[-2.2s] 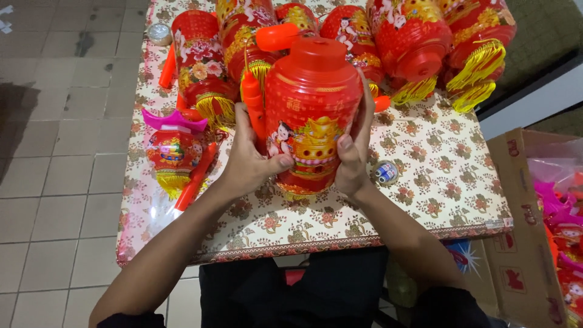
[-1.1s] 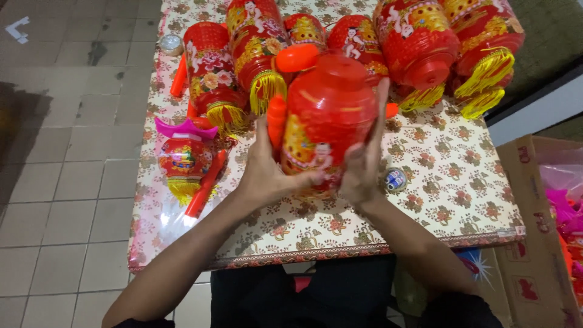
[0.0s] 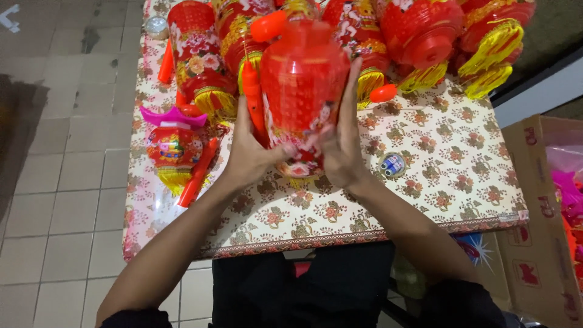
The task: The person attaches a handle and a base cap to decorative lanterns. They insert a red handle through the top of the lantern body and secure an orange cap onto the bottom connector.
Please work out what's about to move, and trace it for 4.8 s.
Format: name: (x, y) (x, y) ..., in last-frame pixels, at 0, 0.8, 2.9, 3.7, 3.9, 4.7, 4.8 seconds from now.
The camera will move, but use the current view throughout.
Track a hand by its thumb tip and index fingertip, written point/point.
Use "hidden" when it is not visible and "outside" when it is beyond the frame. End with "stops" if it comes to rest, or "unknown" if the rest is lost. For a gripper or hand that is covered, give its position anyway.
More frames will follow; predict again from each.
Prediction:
large red lantern with yellow tassel and orange handle: (302, 100) (347, 110) (389, 98) (578, 307) (578, 307) hidden hidden
large red lantern with yellow tassel and orange handle: (419, 26) (419, 26) (419, 26) (419, 26) (366, 52) (312, 96) (292, 121)
left hand: (295, 149)/(259, 86) (296, 157)/(264, 100) (386, 59)/(381, 64) (282, 93)/(287, 80) (267, 108)/(274, 105) (284, 152)/(275, 137) (291, 162)/(274, 135)
right hand: (324, 127)/(362, 62) (355, 125)/(362, 89) (411, 79)/(417, 55) (356, 60)/(391, 33) (357, 66)/(397, 29) (340, 167)/(383, 118) (323, 174)/(363, 129)

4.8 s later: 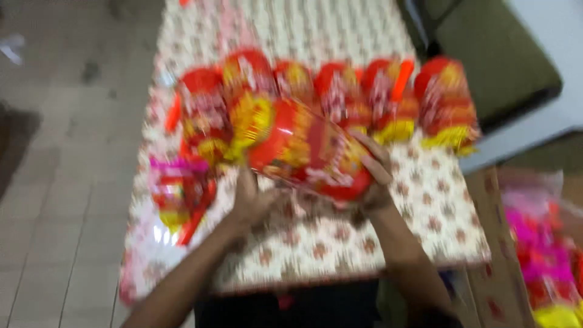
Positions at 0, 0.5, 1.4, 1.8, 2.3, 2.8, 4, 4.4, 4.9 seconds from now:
large red lantern with yellow tassel and orange handle: (305, 150) (292, 149) (291, 146) (290, 146) (292, 147) (349, 118) (345, 110) (339, 95) (317, 98)
left hand: (292, 184)/(275, 157) (281, 206)/(269, 193) (282, 195)/(271, 162) (282, 189)/(272, 148) (287, 193)/(279, 153) (316, 205)/(305, 155) (312, 191)/(314, 172) (290, 169)/(290, 150) (280, 160)/(286, 142)
right hand: (326, 197)/(364, 156) (333, 205)/(346, 148) (334, 203)/(345, 143) (335, 203)/(345, 143) (332, 202)/(345, 143) (374, 191)/(382, 142) (381, 159)/(361, 120) (379, 147)/(398, 95) (362, 142)/(353, 102)

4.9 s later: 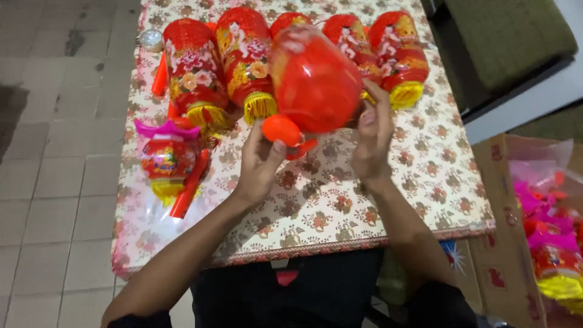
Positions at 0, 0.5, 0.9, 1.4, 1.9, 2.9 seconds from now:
large red lantern with yellow tassel and orange handle: (314, 80) (263, 40) (268, 56) (259, 98) (232, 116) (162, 152)
left hand: (278, 145)/(283, 127) (249, 136)/(265, 100) (246, 156)/(277, 111) (287, 214)/(287, 174) (268, 152)/(257, 143) (274, 147)/(280, 142)
right hand: (362, 124)/(352, 84) (267, 168)/(278, 120) (282, 142)/(294, 113) (284, 155)/(294, 136) (297, 164)/(296, 141) (296, 164)/(295, 140)

